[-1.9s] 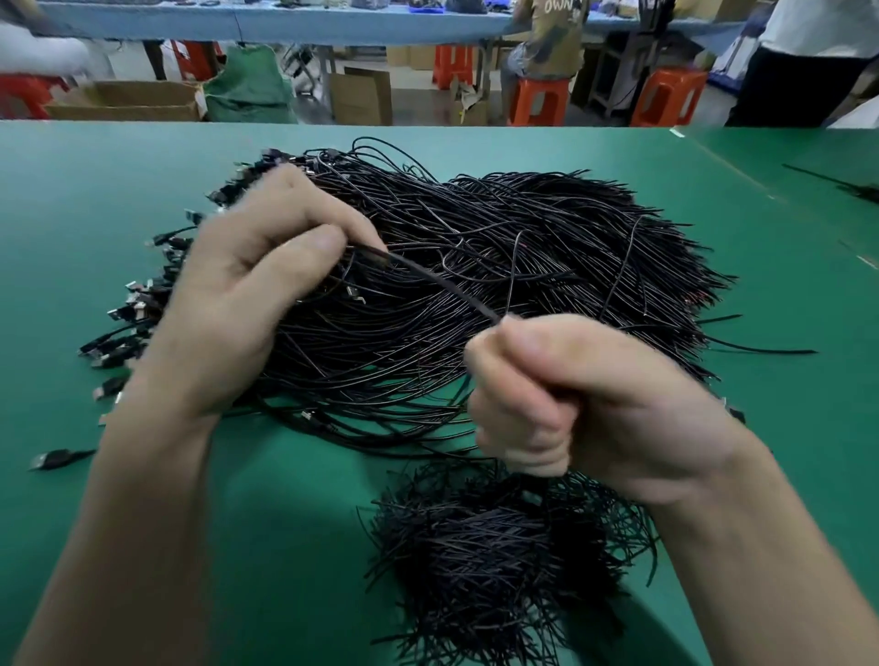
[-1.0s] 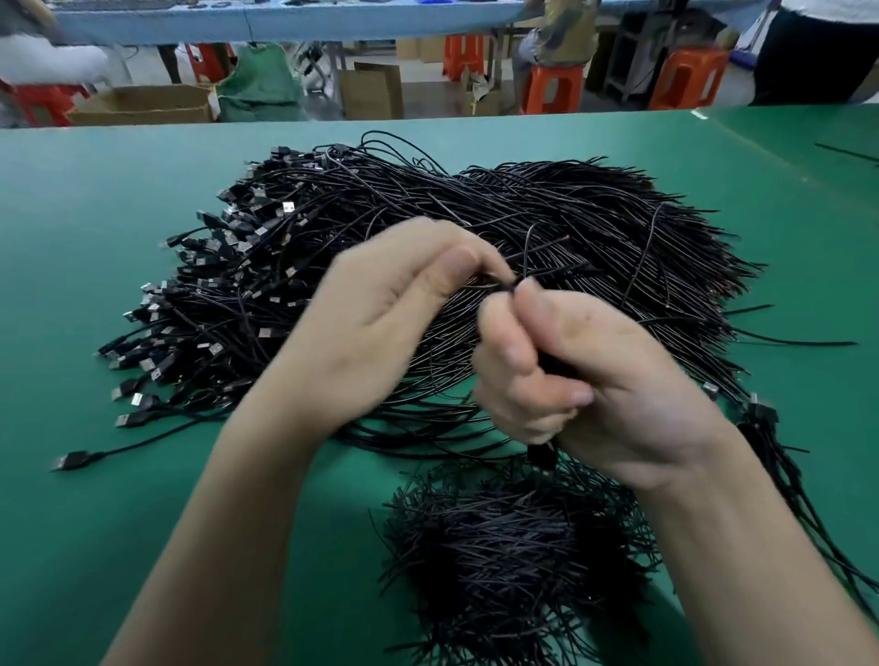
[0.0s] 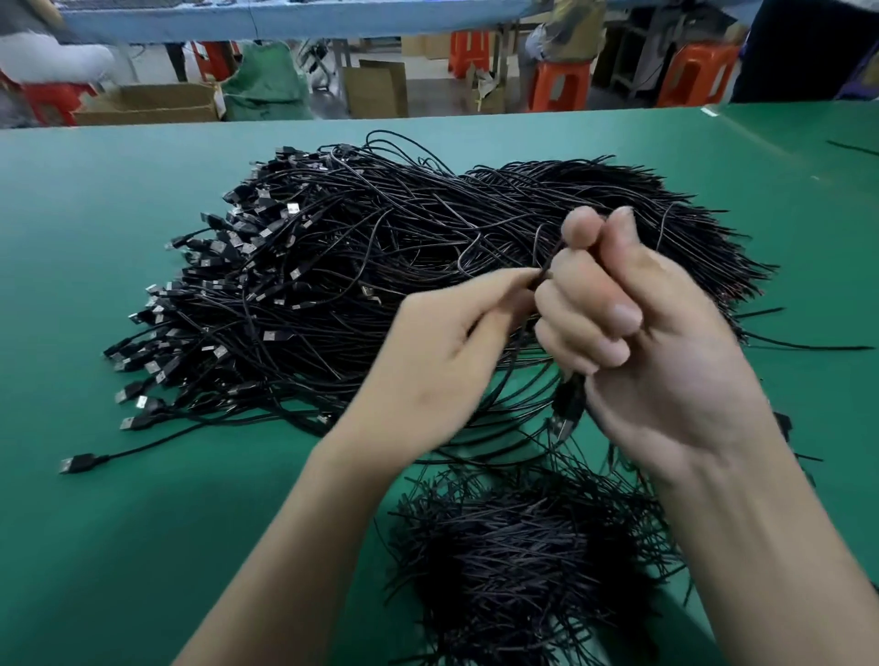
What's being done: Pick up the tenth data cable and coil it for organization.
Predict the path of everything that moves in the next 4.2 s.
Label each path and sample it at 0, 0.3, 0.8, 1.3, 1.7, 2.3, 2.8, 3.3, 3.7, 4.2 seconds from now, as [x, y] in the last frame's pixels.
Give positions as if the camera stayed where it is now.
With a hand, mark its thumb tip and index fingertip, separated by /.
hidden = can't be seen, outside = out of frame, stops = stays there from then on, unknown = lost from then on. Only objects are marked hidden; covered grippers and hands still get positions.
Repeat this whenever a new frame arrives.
black USB data cable: [566, 384] [636, 219] [533, 280] [497, 313] [525, 380] [472, 341] [516, 289] [491, 301] [511, 285] [519, 282]
left hand: [513, 296]/[563, 293] [537, 325]/[517, 371] [524, 335]/[498, 354] [475, 284]/[463, 256] [498, 295]/[494, 314] [474, 261]/[466, 284] [515, 242]/[501, 306] [496, 269]/[510, 283] [515, 339]/[519, 332] [487, 500]/[490, 491]
right hand: [602, 215]/[557, 240] [609, 218]/[539, 238] [510, 294]/[496, 337] [486, 325]/[470, 380] [491, 315]/[467, 364] [485, 314]/[441, 350] [498, 292]/[498, 322] [479, 312]/[459, 322] [508, 299]/[511, 348] [521, 297]/[523, 349]

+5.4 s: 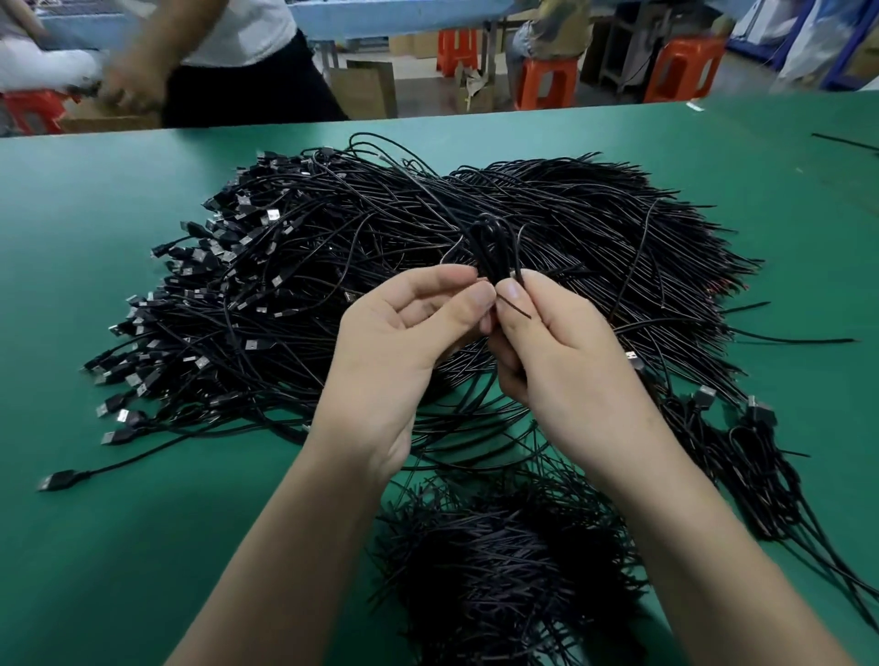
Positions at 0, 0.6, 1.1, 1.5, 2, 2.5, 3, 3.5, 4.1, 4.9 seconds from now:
black USB data cable: [497, 268] [502, 291] [516, 293] [513, 318] [499, 297] [500, 277] [498, 327] [497, 350] [492, 341] [499, 338]
black twist tie: [512, 305] [507, 305] [521, 309] [515, 305] [503, 300] [527, 297] [506, 307] [495, 320] [512, 311] [504, 299]
left hand: [489, 300]/[479, 279] [508, 311]/[510, 285] [524, 306]/[528, 319] [502, 308]/[524, 274] [494, 295]/[497, 307] [497, 295]/[515, 303] [499, 290]/[508, 323] [500, 318]/[501, 355] [498, 311]/[482, 348] [498, 306]/[495, 345]
right hand: [497, 284]/[489, 336] [503, 308]/[512, 365] [516, 308]/[536, 367] [513, 314]/[521, 363] [499, 307]/[502, 347] [504, 304]/[504, 345] [496, 318]/[491, 368] [499, 316]/[505, 308] [514, 299]/[516, 371] [513, 279]/[529, 338]

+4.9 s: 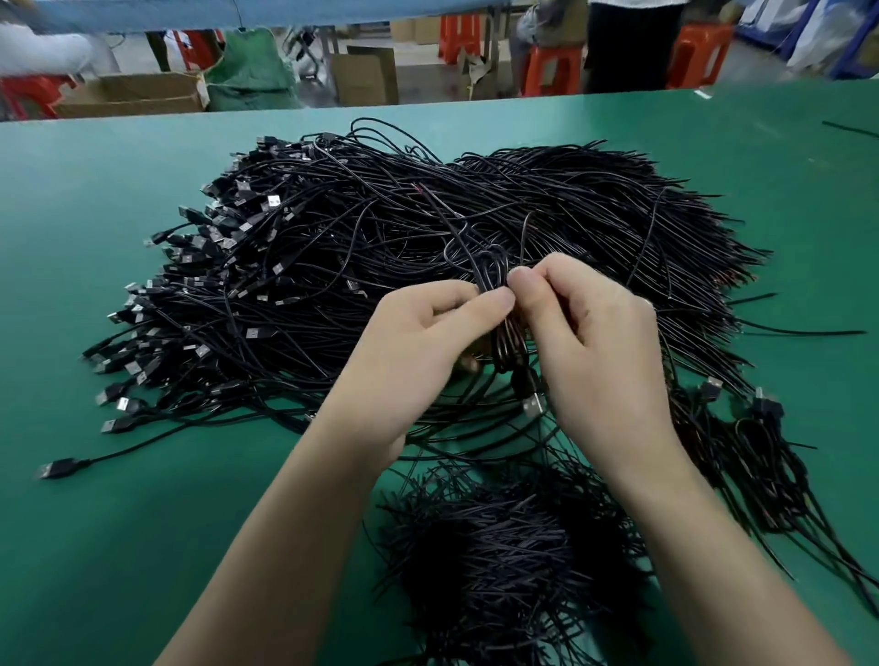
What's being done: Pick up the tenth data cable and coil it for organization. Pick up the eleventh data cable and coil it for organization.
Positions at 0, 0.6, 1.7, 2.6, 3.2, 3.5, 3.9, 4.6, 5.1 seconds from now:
black USB data cable: [505, 327] [502, 304] [508, 291] [521, 312] [518, 280] [508, 322] [505, 317] [659, 408] hidden
left hand: [505, 294]/[501, 334] [500, 284]/[511, 292] [497, 328]/[492, 235] [509, 281]/[497, 322] [528, 307]/[525, 295] [498, 277]/[500, 337] [497, 277]/[506, 324] [328, 311]/[317, 288] [467, 335]/[457, 334]
right hand: [521, 266]/[537, 326] [522, 267]/[530, 322] [528, 277]/[529, 307] [541, 255]/[556, 319] [547, 257]/[556, 320] [519, 271]/[541, 325] [505, 283]/[532, 329] [656, 397]/[707, 388] [564, 266]/[553, 320]

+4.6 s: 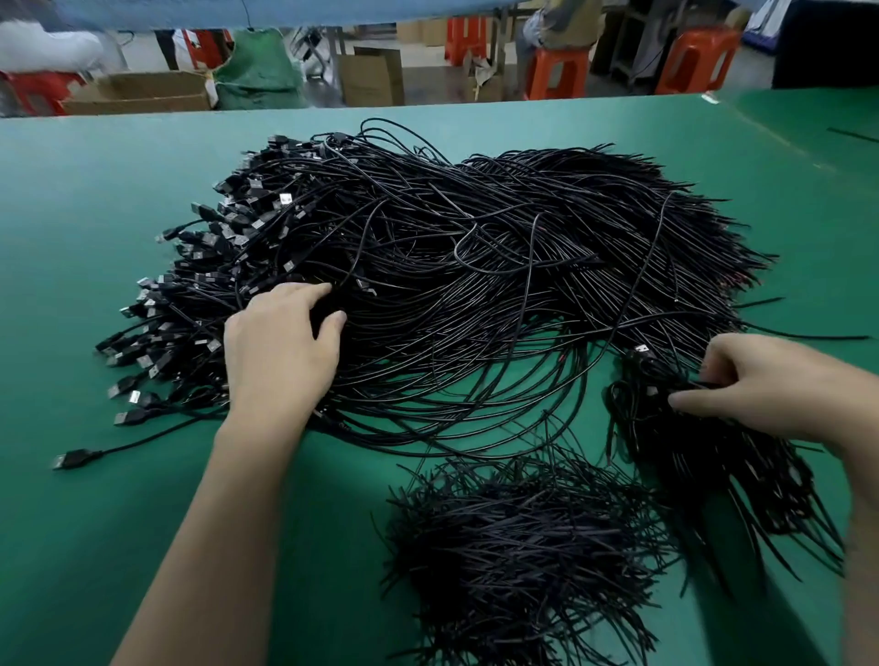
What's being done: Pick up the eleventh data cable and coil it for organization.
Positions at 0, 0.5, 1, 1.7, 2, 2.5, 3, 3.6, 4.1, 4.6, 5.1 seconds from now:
black USB data cable: hidden [523, 318] [490, 288] [512, 322] [546, 263] [569, 244] [509, 286] [594, 243] [518, 280] [551, 268] [509, 324]
left hand: [338, 309]/[326, 286] [477, 333]/[467, 332] [454, 300]/[499, 237] [465, 267]/[466, 278] [511, 308]/[555, 342] [544, 329]/[501, 369] [432, 242]/[443, 264] [534, 322]/[523, 341] [496, 283]/[528, 309] [518, 327]/[508, 342] [492, 299]/[499, 283]
right hand: [662, 399]/[713, 390] [574, 266]/[562, 320] [496, 290]/[501, 360] [537, 328]/[551, 428] [605, 238]/[606, 286] [549, 255]/[513, 274] [514, 299]/[527, 363] [576, 248]/[539, 277] [553, 246]/[523, 289] [535, 281]/[523, 309] [510, 329]/[468, 371]

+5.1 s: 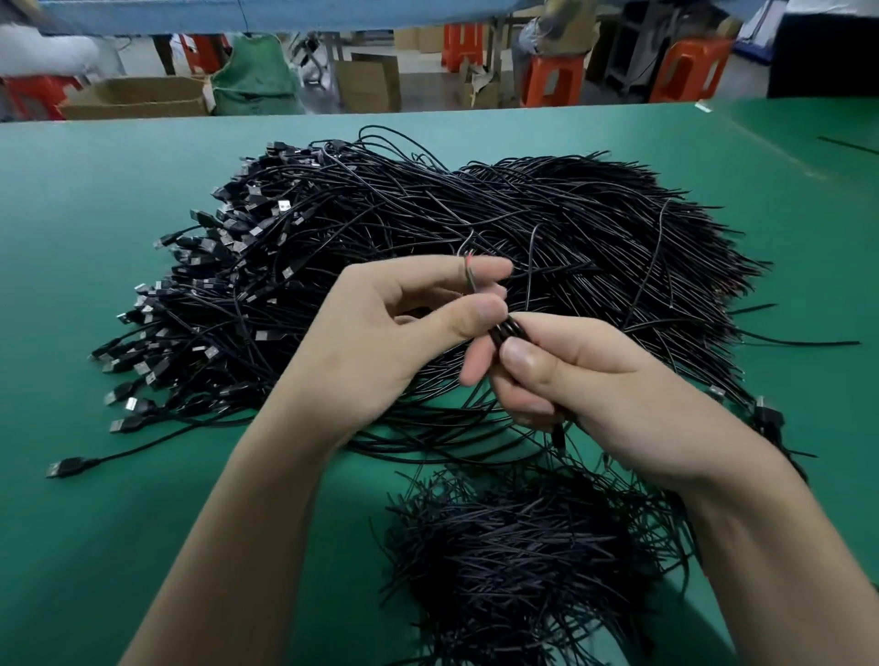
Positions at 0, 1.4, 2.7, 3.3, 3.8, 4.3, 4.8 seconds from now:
black USB data cable: [510, 332] [524, 297] [535, 272] [534, 274] [509, 276] [515, 279] [498, 285]
black twist tie: hidden hidden hidden [489, 487] [473, 297] [499, 303] [525, 304]
left hand: [492, 308]/[498, 292] [514, 270]/[518, 284] [502, 455]/[513, 450] [487, 485]/[494, 480] [454, 305]/[479, 290] [479, 310]/[509, 291] [495, 306]/[503, 334]
right hand: [510, 338]/[469, 380] [506, 298]/[514, 337] [543, 276]/[557, 331] [539, 282]/[550, 337] [518, 288]/[530, 344] [520, 286]/[521, 344] [507, 302]/[505, 355]

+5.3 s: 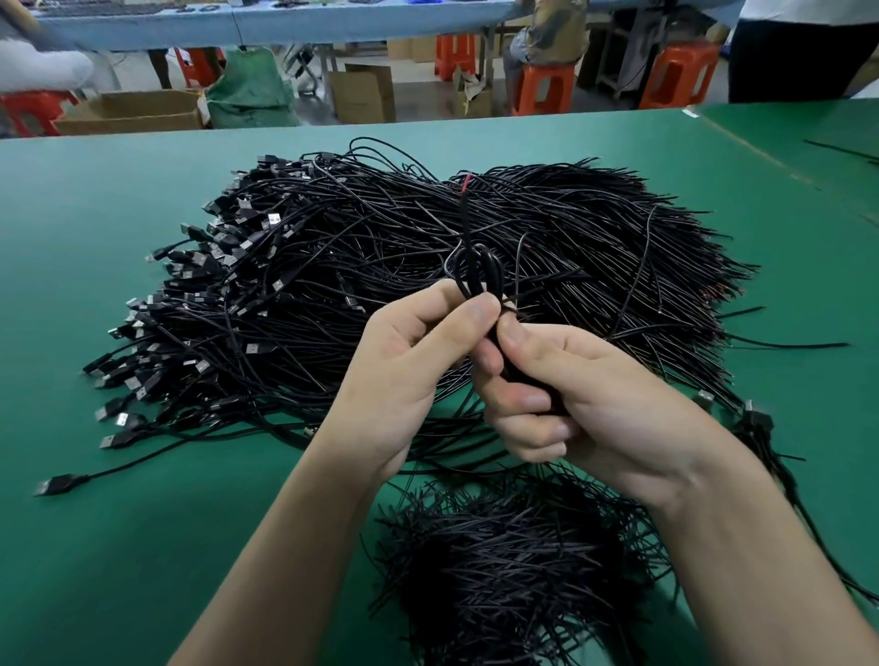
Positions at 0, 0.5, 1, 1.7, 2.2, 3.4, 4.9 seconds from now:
black USB data cable: [494, 319] [473, 330] [492, 316] [490, 303] [514, 339] [501, 316] [589, 363]
black twist tie: [504, 306] [485, 311] [507, 308] [504, 319] [523, 317] [508, 320] hidden
left hand: [487, 302]/[505, 333] [480, 307]/[503, 337] [498, 313]/[500, 331] [498, 332]/[486, 262] [474, 321]/[519, 303] [505, 338]/[497, 311] [470, 336]/[471, 309]
right hand: [498, 321]/[494, 373] [496, 318]/[498, 292] [516, 294]/[518, 304] [514, 301]/[511, 313] [524, 305]/[514, 310] [511, 305]/[509, 316] [565, 364]/[596, 372]

